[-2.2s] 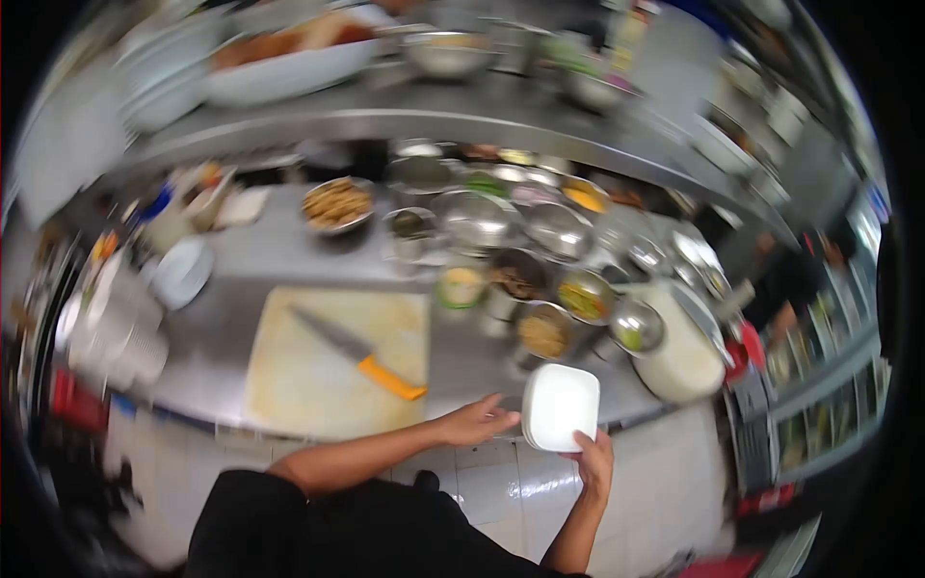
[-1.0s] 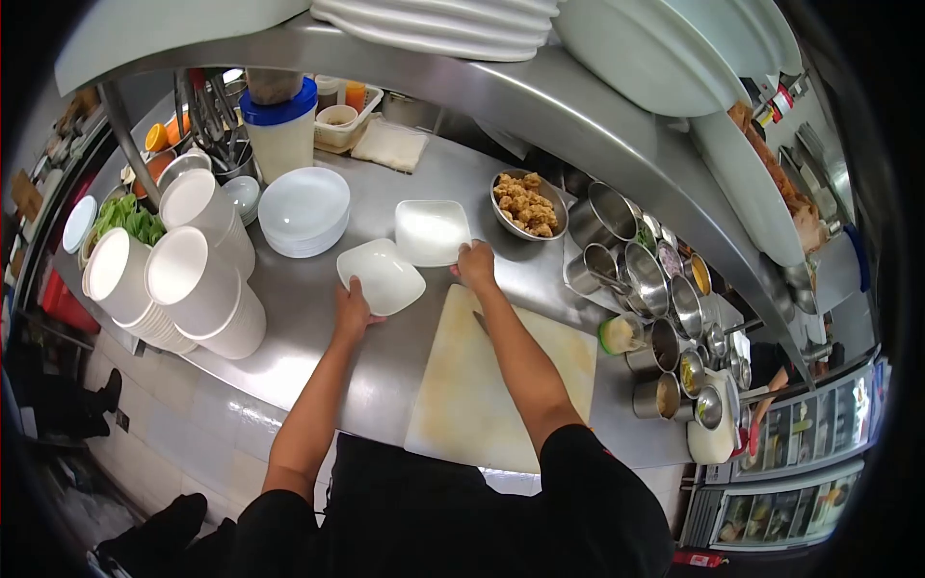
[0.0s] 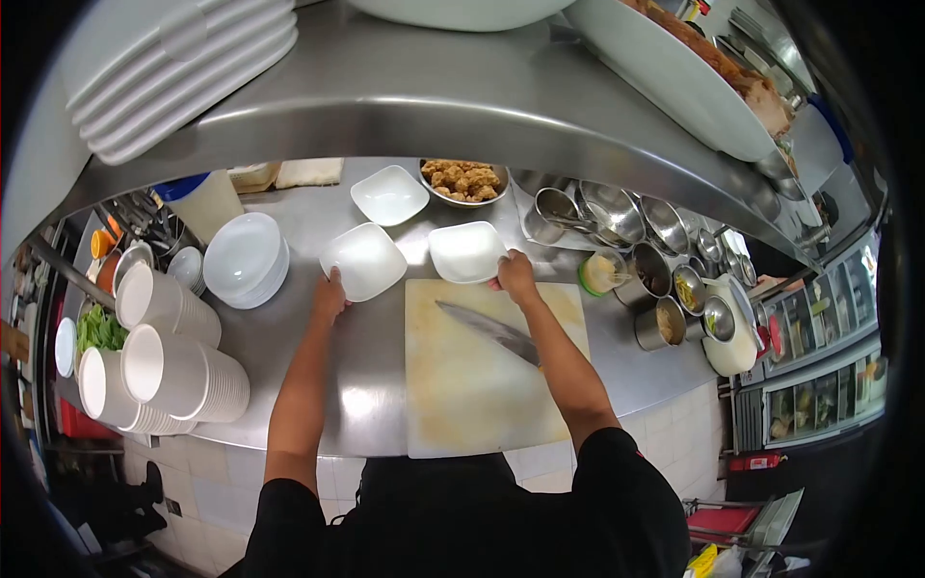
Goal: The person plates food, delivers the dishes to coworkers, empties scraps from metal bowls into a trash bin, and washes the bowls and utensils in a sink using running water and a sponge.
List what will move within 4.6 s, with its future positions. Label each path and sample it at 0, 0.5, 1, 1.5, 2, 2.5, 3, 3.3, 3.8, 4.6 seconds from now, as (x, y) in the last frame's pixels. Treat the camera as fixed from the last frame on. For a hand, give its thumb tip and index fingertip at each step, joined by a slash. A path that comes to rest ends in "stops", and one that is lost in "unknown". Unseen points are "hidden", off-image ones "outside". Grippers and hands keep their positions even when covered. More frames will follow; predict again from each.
white square dish: (467, 253) (439, 237) stops
left hand: (335, 266)/(343, 285) (344, 254)/(338, 272) (340, 301)/(330, 305) (654, 403)/(651, 391) (669, 439)/(666, 422) (638, 433)/(630, 403) (648, 422)/(632, 400) (652, 420)/(633, 410) (660, 409)/(645, 425) (658, 408)/(634, 405)
right hand: (502, 259)/(497, 259) (467, 262)/(478, 251) (649, 310)/(639, 329) (724, 391)/(716, 400) (701, 387)/(694, 390) (699, 365)/(692, 373) (693, 367)/(690, 372) (693, 369)/(688, 376) (737, 391)/(732, 391) (738, 360)/(736, 369)

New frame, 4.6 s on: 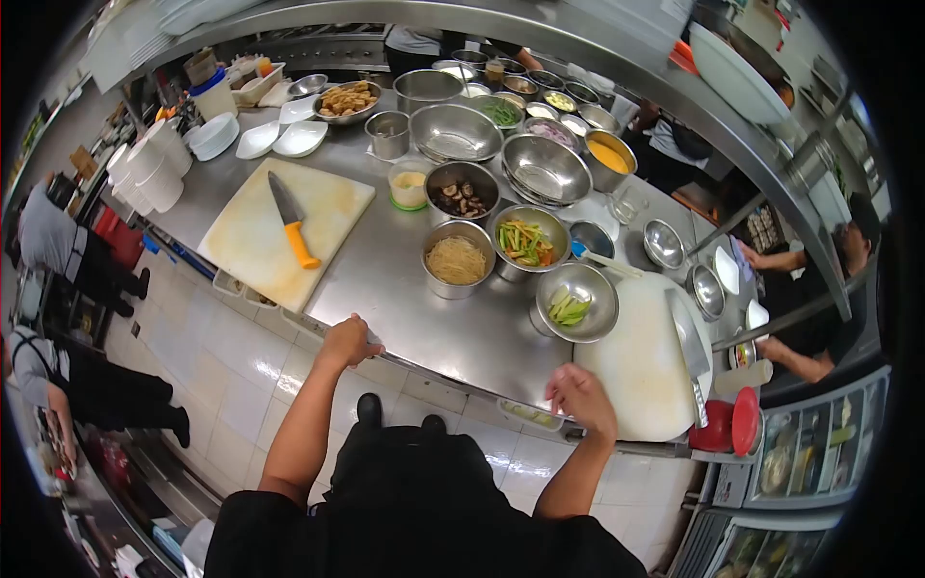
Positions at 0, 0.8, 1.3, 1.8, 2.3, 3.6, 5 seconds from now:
small steel bowl: (306, 85) (306, 85) (306, 85) (301, 82) (295, 79) (681, 242) (665, 243)
perforated steel bowl: (546, 169) (546, 169) (546, 169) (546, 169) (546, 169) (546, 169) (512, 109)
left hand: (382, 348)/(351, 319) (300, 372)/(301, 362) (266, 435)/(263, 436) unknown
right hand: (562, 367)/(559, 385) (304, 304)/(308, 305) (262, 132)/(265, 130) unknown

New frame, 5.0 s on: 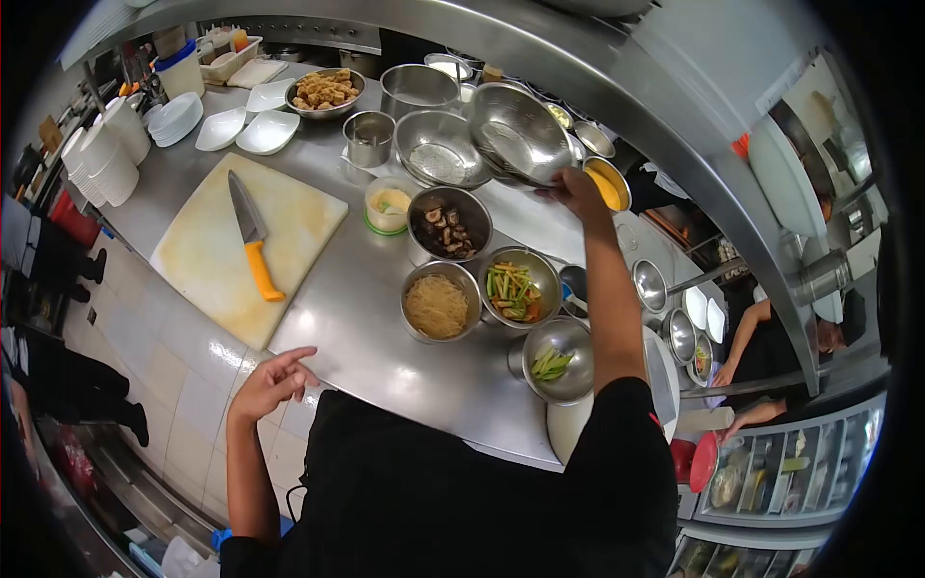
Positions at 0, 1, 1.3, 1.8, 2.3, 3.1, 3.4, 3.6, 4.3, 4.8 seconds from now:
perforated steel bowl: (519, 134) (473, 148) (480, 145) (557, 202) (607, 473) outside outside outside outside (670, 547)
small steel pot with utensils: (369, 139) (369, 139) (369, 139) (369, 139) (367, 126) (476, 475) (547, 559) outside (661, 566) (694, 543)
left hand: (306, 376)/(314, 353) (277, 171)/(287, 162) (309, 146)/(314, 150) (348, 129)/(342, 140) (337, 145)/(339, 127) (447, 478)/(432, 473) (533, 558)/(526, 558) (572, 576)/(565, 572) (664, 557)/(659, 554) (694, 539)/(689, 538)
right hand: (556, 175)/(553, 177) (490, 178)/(488, 179) (495, 164)/(496, 165) (570, 210)/(567, 212) (577, 524)/(575, 525) outside outside outside outside (671, 568)/(672, 566)

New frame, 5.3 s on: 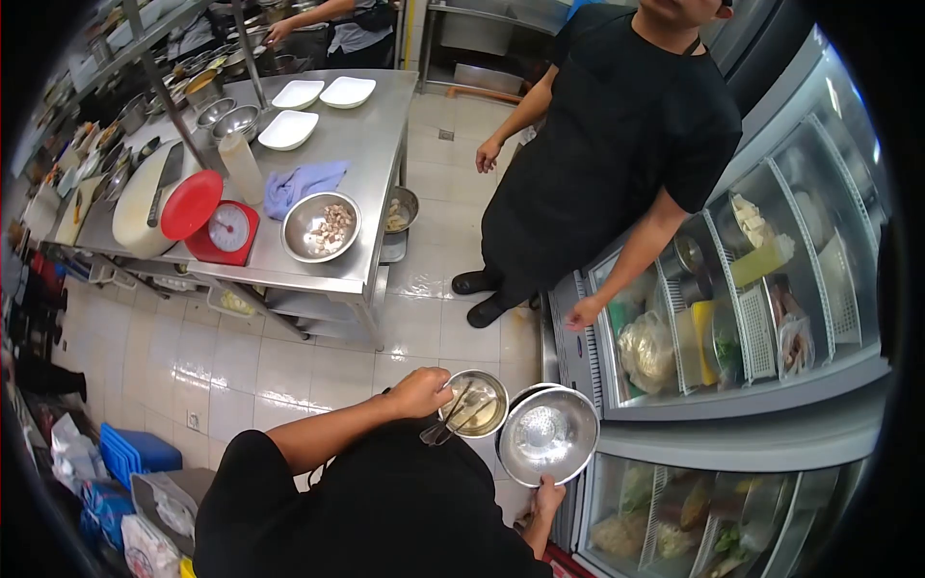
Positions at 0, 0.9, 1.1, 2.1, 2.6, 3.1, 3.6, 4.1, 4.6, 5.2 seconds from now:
perforated steel bowl: (549, 436) (595, 446) (588, 441) (552, 263) (510, 139) (493, 67) (513, 40) (516, 6) outside (474, 16)
small steel pot with utensils: (473, 405) (582, 495) (587, 483) (504, 275) (479, 147) (467, 71) (472, 37) outside outside (457, 6)
left hand: (448, 390)/(439, 389) (545, 493)/(535, 500) (548, 483)/(538, 491) (472, 297)/(468, 305) (459, 174)/(456, 186) (449, 92)/(446, 98) (451, 49)/(450, 52) (460, 4)/(460, 6) outside (450, 15)/(451, 17)
right hand: (543, 475)/(545, 470) (590, 465)/(588, 460) (584, 461)/(583, 455) (567, 299)/(565, 299) (527, 174)/(527, 175) (505, 99)/(506, 100) (519, 65)/(518, 67) (524, 23)/(523, 23) (509, 8)/(509, 10) (483, 28)/(483, 32)

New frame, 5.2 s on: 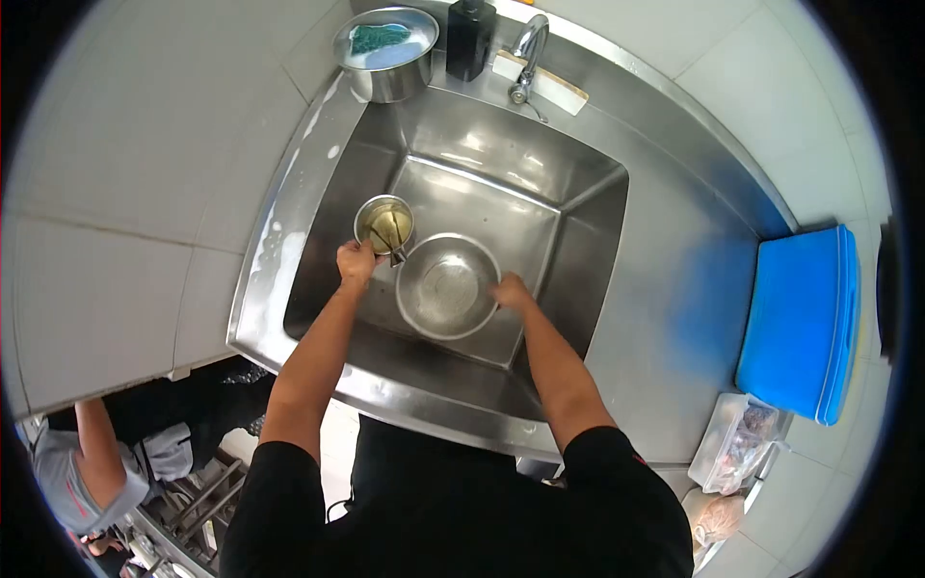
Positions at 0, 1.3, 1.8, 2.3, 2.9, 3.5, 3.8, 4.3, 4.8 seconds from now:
perforated steel bowl: (448, 286) (517, 221) (514, 222) (514, 222) (514, 222) hidden hidden hidden hidden
steel mixing bowl: hidden (446, 294) (435, 278) (421, 225) (422, 230) (416, 255) (434, 277) (432, 261) (434, 253)
perforated steel bowl: hidden hidden (465, 318) (475, 322) (508, 282) (523, 227) stops
left hand: (371, 241)/(374, 245) (410, 288)/(397, 269) (395, 269)/(394, 257) (381, 228)/(378, 218) (382, 231)/(376, 220) (376, 254)/(373, 244) (396, 272)/(389, 270) (394, 262)/(389, 254) (396, 252)/(390, 245)
right hand: (490, 288)/(493, 286) (516, 265)/(510, 274) (498, 294)/(499, 291) (517, 310)/(520, 309) (549, 268)/(550, 269) (520, 271)/(528, 278) (511, 284)/(515, 286) (516, 307)/(519, 307) (504, 267)/(508, 270)

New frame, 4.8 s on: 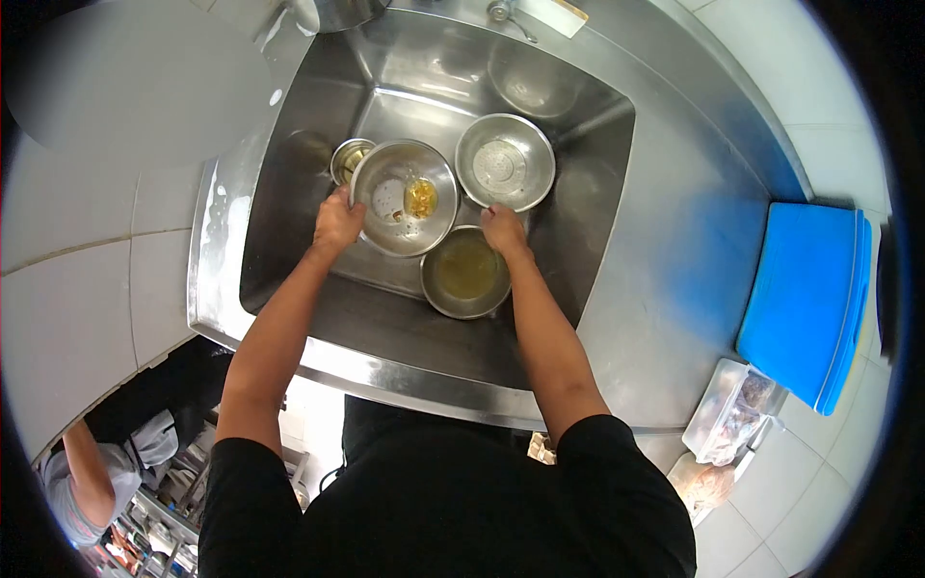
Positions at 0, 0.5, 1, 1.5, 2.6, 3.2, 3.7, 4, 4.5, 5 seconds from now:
steel mixing bowl: (403, 198) (459, 256) (486, 514) (456, 556) (441, 548) (477, 525) (558, 315) (471, 129) (407, 117) (458, 138)
chrome faucet handle: (517, 23) (517, 23) (517, 23) (517, 23) (517, 23) (517, 23) outside outside stops
left hand: (358, 201)/(352, 192) (391, 254)/(403, 236) (471, 495)/(476, 485) (440, 569)/(436, 559) (428, 548)/(439, 550) (467, 154)/(471, 130) outside (466, 68)/(468, 67) (400, 112)/(395, 110) (444, 126)/(448, 132)
right hand: (487, 210)/(492, 212) (507, 362)/(508, 348) (433, 541)/(453, 534) (442, 560)/(441, 552) (424, 548)/(419, 548) (438, 542)/(446, 544) (532, 393)/(546, 387) (467, 189)/(483, 183) (419, 112)/(425, 117) (490, 198)/(497, 199)

